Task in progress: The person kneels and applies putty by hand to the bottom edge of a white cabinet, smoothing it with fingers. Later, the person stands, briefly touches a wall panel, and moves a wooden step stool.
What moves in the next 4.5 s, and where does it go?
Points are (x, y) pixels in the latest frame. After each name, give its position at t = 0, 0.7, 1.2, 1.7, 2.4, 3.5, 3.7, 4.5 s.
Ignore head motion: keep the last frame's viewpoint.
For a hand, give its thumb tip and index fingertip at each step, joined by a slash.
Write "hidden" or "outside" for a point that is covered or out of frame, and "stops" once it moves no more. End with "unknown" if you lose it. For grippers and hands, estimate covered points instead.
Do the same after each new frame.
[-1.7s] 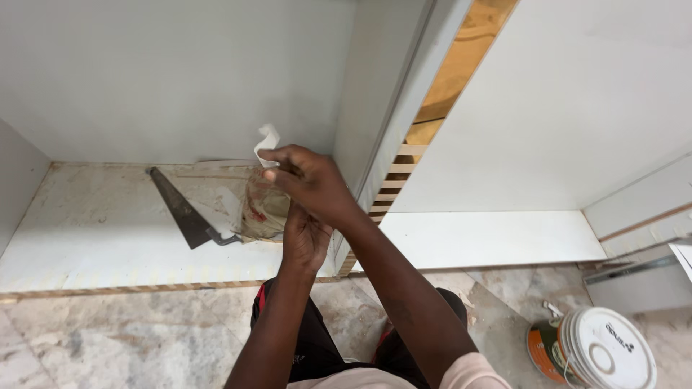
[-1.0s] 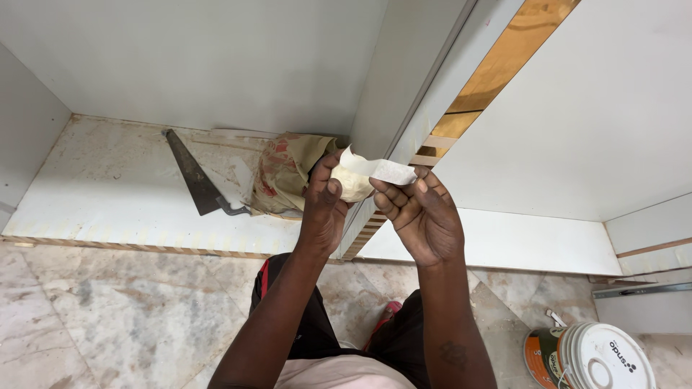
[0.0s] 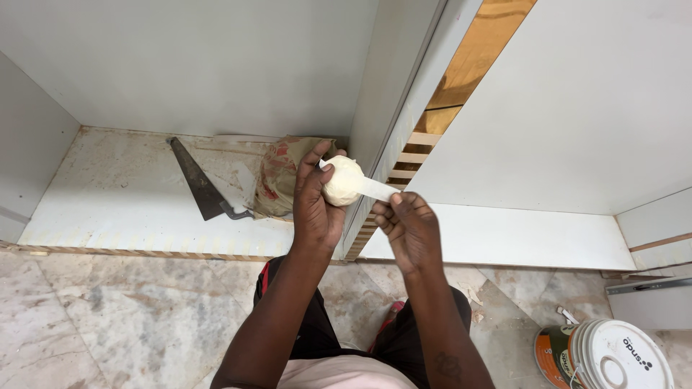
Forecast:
ball of masking tape: (342, 180) (355, 200) (364, 216) (421, 228) (386, 121) (378, 170) (384, 181) (404, 223)
strip of masking tape: (424, 138) (424, 138) (424, 138) (424, 138) (424, 138) (417, 143) (419, 162) (484, 195)
left hand: (329, 168)/(325, 146) (333, 181)/(349, 174) (340, 181)/(369, 195) (415, 195)/(425, 214) (401, 114)/(408, 98) (392, 164)/(386, 158) (398, 175)/(392, 172) (393, 207)/(405, 200)
right hand: (396, 196)/(396, 198) (379, 214)/(382, 211) (354, 241)/(386, 213) (433, 233)/(433, 201) (403, 199)/(400, 198) (392, 162)/(416, 152) (407, 153)/(426, 156) (498, 194)/(478, 189)

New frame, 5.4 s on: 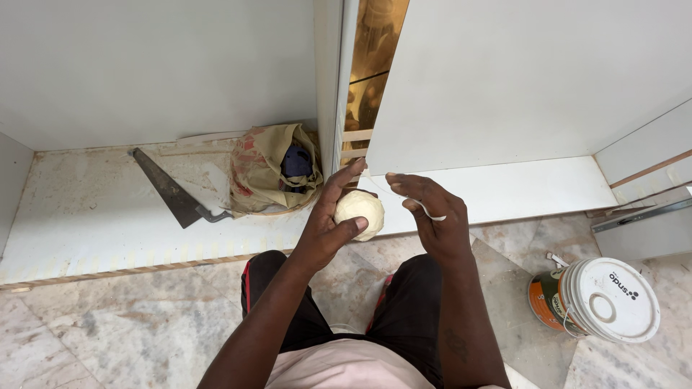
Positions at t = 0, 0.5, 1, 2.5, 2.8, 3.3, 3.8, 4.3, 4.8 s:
ball of masking tape: (359, 214) (354, 207) (350, 203) (322, 143) (325, 131) (326, 129) (323, 116) (314, 124) (310, 171)
strip of masking tape: (402, 196) (396, 212) (369, 211) hidden hidden hidden hidden hidden hidden
strip of masking tape: (357, 135) (357, 135) (357, 135) (357, 135) (357, 135) (357, 135) (352, 135) (344, 132) (339, 138)
left hand: (364, 224)/(358, 164) (358, 213)/(361, 181) (343, 188)/(339, 182) (334, 131)/(333, 106) (340, 120)/(340, 101) (341, 118)/(339, 109) (338, 111)/(335, 107) (328, 128)/(324, 123) (326, 161)/(325, 161)
right hand: (403, 197)/(395, 184) (393, 214)/(380, 200) (344, 247)/(365, 194) (352, 191)/(350, 182) (357, 191)/(355, 182) (352, 192)/(351, 183) (360, 194)/(358, 185) (372, 197)/(371, 187) (336, 168)/(354, 149)

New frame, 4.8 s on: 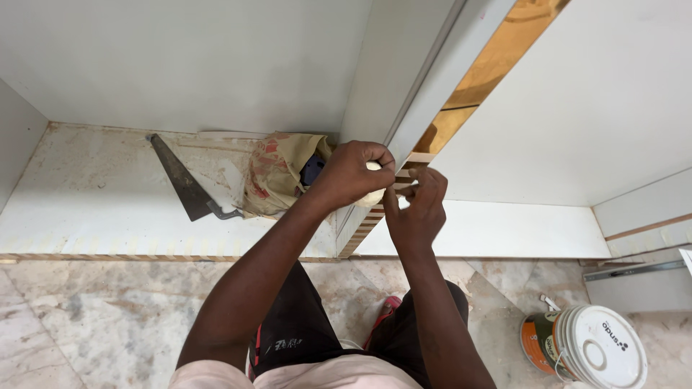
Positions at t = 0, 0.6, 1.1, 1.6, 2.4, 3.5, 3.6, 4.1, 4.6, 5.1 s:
ball of masking tape: (371, 184) (379, 191) (398, 220) (416, 217) (414, 214) (425, 218) (426, 218) (426, 217) (420, 213) (413, 204)
strip of masking tape: (411, 158) (423, 162) (464, 158) (515, 191) (438, 219) hidden hidden hidden (427, 235) (416, 236)
left hand: (389, 177)/(386, 176) (397, 177)/(392, 174) (392, 207)/(400, 198) (403, 209)/(420, 186) (404, 199)/(415, 192) (433, 213)/(421, 197) (432, 210)/(419, 198) (413, 199)/(414, 194) (400, 190)/(404, 186) (401, 187)/(403, 182)
right hand: (388, 185)/(414, 170) (414, 169)/(422, 170) (481, 164)/(473, 163) (530, 194)/(514, 186) (449, 256)/(436, 240) (424, 244)/(446, 219) (423, 245)/(446, 218) (439, 240)/(442, 221) (432, 237)/(434, 229) (425, 245)/(424, 240)

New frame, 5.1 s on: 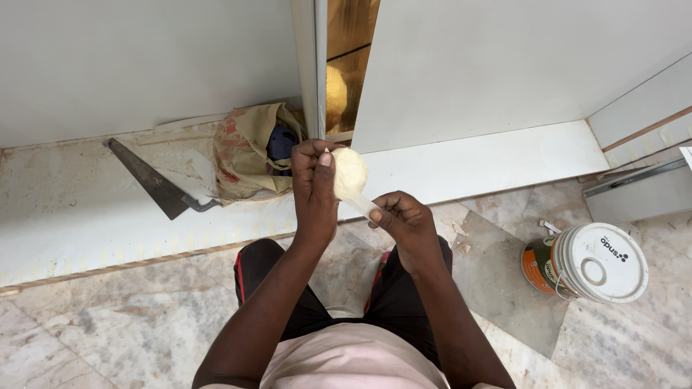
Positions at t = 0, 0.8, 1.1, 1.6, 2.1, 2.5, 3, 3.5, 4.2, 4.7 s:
ball of masking tape: (345, 173) (353, 206) (355, 237) (374, 228) (378, 211) (379, 195) (355, 196) (362, 188) (351, 188) (336, 196)
strip of masking tape: (339, 136) (339, 136) (339, 136) (339, 136) (339, 136) (339, 136) (339, 136) (346, 136) (356, 116) (352, 130)
left hand: (325, 157)/(330, 149) (339, 173)/(353, 160) (358, 202)/(363, 164) (346, 189)/(383, 183) (346, 192)/(376, 187) (374, 193)/(377, 182) (352, 184)/(355, 174) (361, 178)/(360, 165) (347, 177)/(348, 163) (326, 182)/(330, 170)
right hand: (373, 211)/(374, 205) (354, 239)/(381, 181) (351, 273)/(357, 197) (390, 242)/(376, 197) (383, 219)/(392, 184) (394, 196)/(395, 158) (353, 121)/(344, 110) (348, 115)/(343, 109) (372, 116)/(366, 110) (361, 117)/(358, 116)

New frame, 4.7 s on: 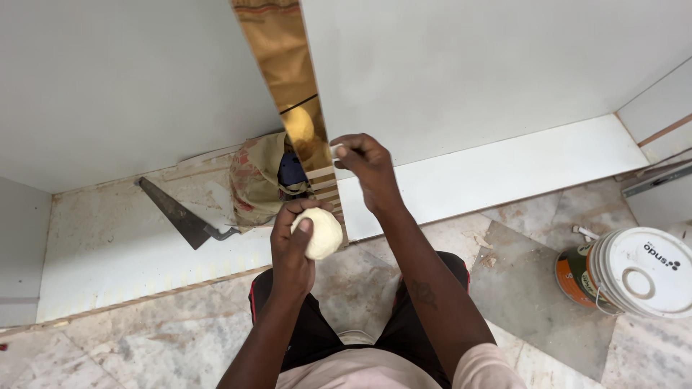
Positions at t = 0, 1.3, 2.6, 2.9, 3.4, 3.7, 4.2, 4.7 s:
ball of masking tape: (318, 232) (284, 235) (271, 217) (278, 223) (285, 234) (289, 235) (323, 254) (332, 247)
strip of masking tape: (328, 166) (215, 163) (271, 233) (286, 234) hidden hidden hidden hidden
left hand: (305, 220)/(312, 205) (247, 230)/(281, 211) (243, 224)/(256, 190) (240, 224)/(264, 193) (245, 223)/(278, 204) (250, 227)/(274, 207) (296, 226)/(313, 225) (278, 233)/(298, 205)
right hand: (342, 149)/(340, 148) (219, 197)/(228, 159) (329, 228)/(322, 218) (332, 220)/(334, 220) (319, 231)/(323, 232) (335, 236)/(335, 220) (338, 222)/(311, 213) (345, 226)/(331, 224)

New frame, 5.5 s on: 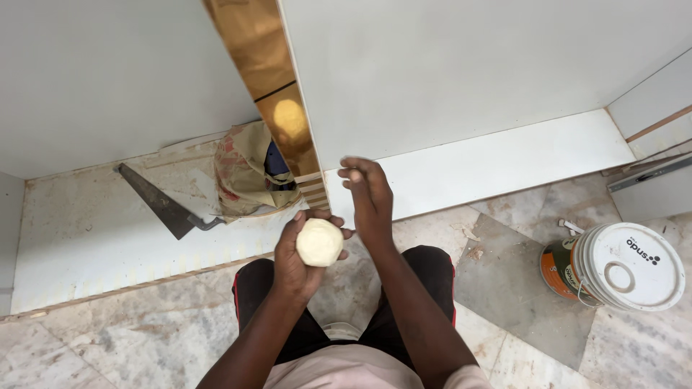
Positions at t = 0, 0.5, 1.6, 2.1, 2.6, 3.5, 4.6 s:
ball of masking tape: (319, 242) (320, 233) (313, 229) (309, 232) (299, 242) (290, 246) (274, 237)
strip of masking tape: (308, 177) (308, 177) (324, 153) (320, 157) (314, 172) (312, 175) (215, 166)
left hand: (296, 214)/(325, 216) (299, 208)/(324, 208) (292, 207)/(316, 205) (286, 211)/(311, 206) (274, 220)/(301, 215) (263, 227)/(291, 218) (251, 227)/(266, 208)
right hand: (353, 176)/(348, 161) (320, 143)/(312, 135) (334, 153)/(335, 136) (330, 148)/(321, 146) (329, 146)/(319, 139) (328, 160)/(327, 154) (208, 204)/(219, 166)

